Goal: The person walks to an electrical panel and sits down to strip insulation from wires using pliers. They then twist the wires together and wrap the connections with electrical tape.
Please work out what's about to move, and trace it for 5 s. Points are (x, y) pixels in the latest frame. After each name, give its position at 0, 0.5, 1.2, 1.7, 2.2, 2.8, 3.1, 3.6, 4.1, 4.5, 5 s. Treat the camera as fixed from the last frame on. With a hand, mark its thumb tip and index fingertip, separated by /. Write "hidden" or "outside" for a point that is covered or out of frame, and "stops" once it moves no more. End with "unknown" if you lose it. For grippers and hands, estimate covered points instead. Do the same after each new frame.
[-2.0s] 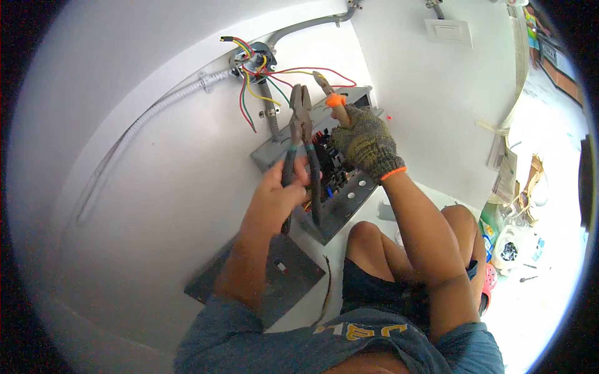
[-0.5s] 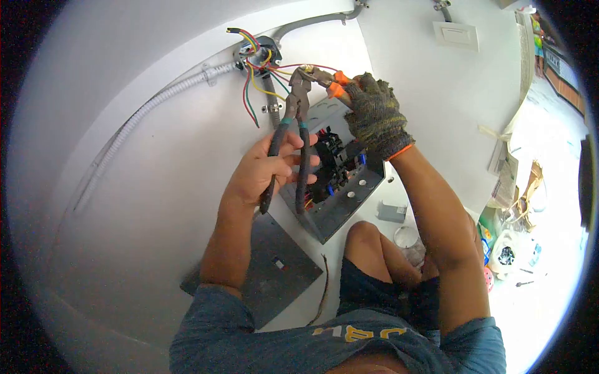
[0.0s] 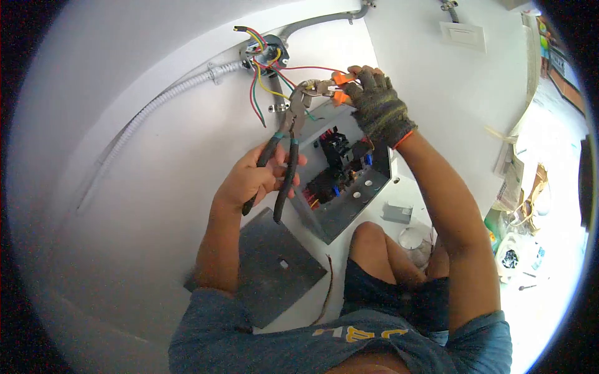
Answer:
large black-handled pliers: (288, 134) (291, 135) (313, 130) (331, 139) (327, 198) (311, 138) (306, 111) (308, 107) (296, 116) (298, 121) (310, 127)
orange-handled pliers: (341, 88) (338, 94) (341, 95) (511, 155) (358, 110) (352, 76) (348, 68) (350, 70) (340, 56) (340, 74) (343, 81)
red wire: (285, 79) (285, 79) (285, 79) (285, 79) (285, 79) (299, 63) (292, 60) (292, 62) (288, 66) (290, 69) (295, 69)
left hand: (277, 175)/(281, 155) (284, 179)/(288, 158) (315, 173)/(315, 155) (329, 190)/(339, 155) (324, 248)/(326, 214) (310, 190)/(323, 153) (305, 160)/(317, 120) (307, 154)/(319, 116) (287, 162)/(291, 135) (291, 167)/(291, 144) (312, 163)/(312, 145)
right hand: (358, 104)/(342, 83) (351, 119)/(341, 85) (335, 113)/(340, 96) (466, 127)/(477, 113) (363, 123)/(365, 96) (360, 104)/(358, 83) (354, 90)/(355, 79) (357, 92)/(357, 83) (354, 72)/(339, 46) (351, 99)/(338, 77) (348, 109)/(345, 88)

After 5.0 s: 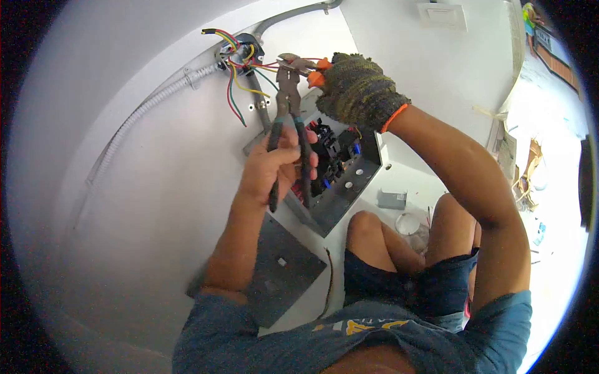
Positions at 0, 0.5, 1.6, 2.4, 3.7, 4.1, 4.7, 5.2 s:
large black-handled pliers: (288, 122) (295, 113) (252, 208) (260, 207) (281, 158) (276, 147) (276, 145) (280, 142)
orange-handled pliers: (319, 72) (319, 67) (298, 151) (328, 108) (380, 116) (318, 124) (314, 124) (316, 119)
green wire: (268, 79) (268, 79) (279, 90) (287, 77) (280, 82) (280, 82) (279, 81) (270, 78)
left hand: (294, 158)/(292, 140) (302, 151)/(298, 136) (257, 262)/(262, 230) (265, 252)/(268, 226) (283, 198)/(286, 173) (281, 182)/(282, 160) (281, 185)/(283, 162) (283, 183)/(285, 165)
right hand: (327, 99)/(322, 79) (314, 86)/(316, 68) (302, 179)/(276, 159) (319, 128)/(333, 117) (367, 139)/(378, 117) (319, 161)/(317, 129) (313, 161)/(312, 134) (320, 153)/(316, 129)

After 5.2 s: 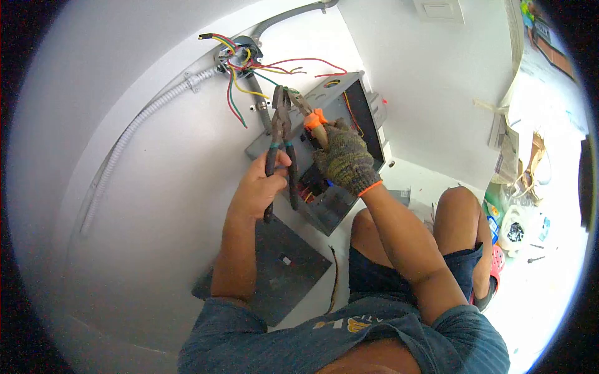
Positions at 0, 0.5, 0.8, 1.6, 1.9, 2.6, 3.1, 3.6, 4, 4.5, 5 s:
large black-handled pliers: (281, 142) (276, 142) (264, 146) (266, 149) (282, 149) (284, 151) (356, 214) (258, 179) (253, 162) (248, 154) (255, 153)
orange-handled pliers: (315, 119) (322, 110) (311, 94) (311, 100) (312, 105) (368, 91) (416, 133) (294, 128) (288, 123) (290, 127) (289, 121)
left hand: (284, 182)/(286, 164) (279, 178)/(280, 166) (267, 185)/(264, 169) (265, 187)/(265, 171) (288, 185)/(289, 169) (291, 186)/(294, 169) (350, 255)/(361, 235) (269, 224)/(265, 212) (259, 205)/(257, 192) (260, 186)/(253, 182) (262, 189)/(256, 181)
right hand: (320, 152)/(316, 128) (331, 139)/(328, 115) (322, 106)/(317, 86) (322, 118)/(318, 101) (312, 129)/(311, 109) (347, 105)/(365, 83) (399, 137)/(398, 139) (289, 166)/(291, 128) (286, 155)/(291, 121) (287, 161)/(285, 133) (290, 150)/(292, 125)

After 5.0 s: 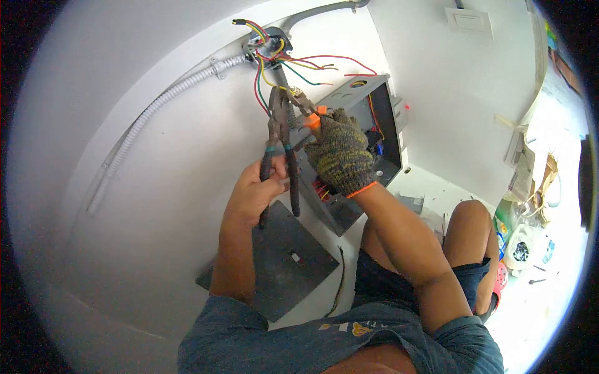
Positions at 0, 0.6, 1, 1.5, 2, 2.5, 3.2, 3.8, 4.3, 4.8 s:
large black-handled pliers: (279, 146) (273, 139) (274, 140) (264, 145) (260, 144) (286, 144) (289, 141) (287, 142) (284, 140) (279, 140)
orange-handled pliers: (316, 117) (324, 111) (322, 109) (309, 90) (311, 92) (310, 101) (308, 96) (476, 115) (316, 124) (317, 114)
yellow wire: (271, 84) (269, 80) (268, 79) (267, 84) (269, 82) (266, 78) (269, 71) stops
left hand: (283, 184)/(278, 175) (272, 178)/(271, 169) (273, 178)/(272, 170) (257, 185)/(256, 172) (252, 178)/(249, 172) (294, 183)/(290, 171) (292, 186)/(286, 177) (290, 186)/(291, 171) (282, 184)/(282, 172) (284, 176)/(292, 163)
right hand: (315, 147)/(319, 122) (322, 142)/(323, 117) (322, 138)/(322, 110) (322, 99)/(311, 76) (319, 105)/(313, 82) (304, 122)/(309, 102) (307, 113)/(310, 95) (417, 109)/(418, 105) (311, 155)/(309, 138) (314, 142)/(319, 122)

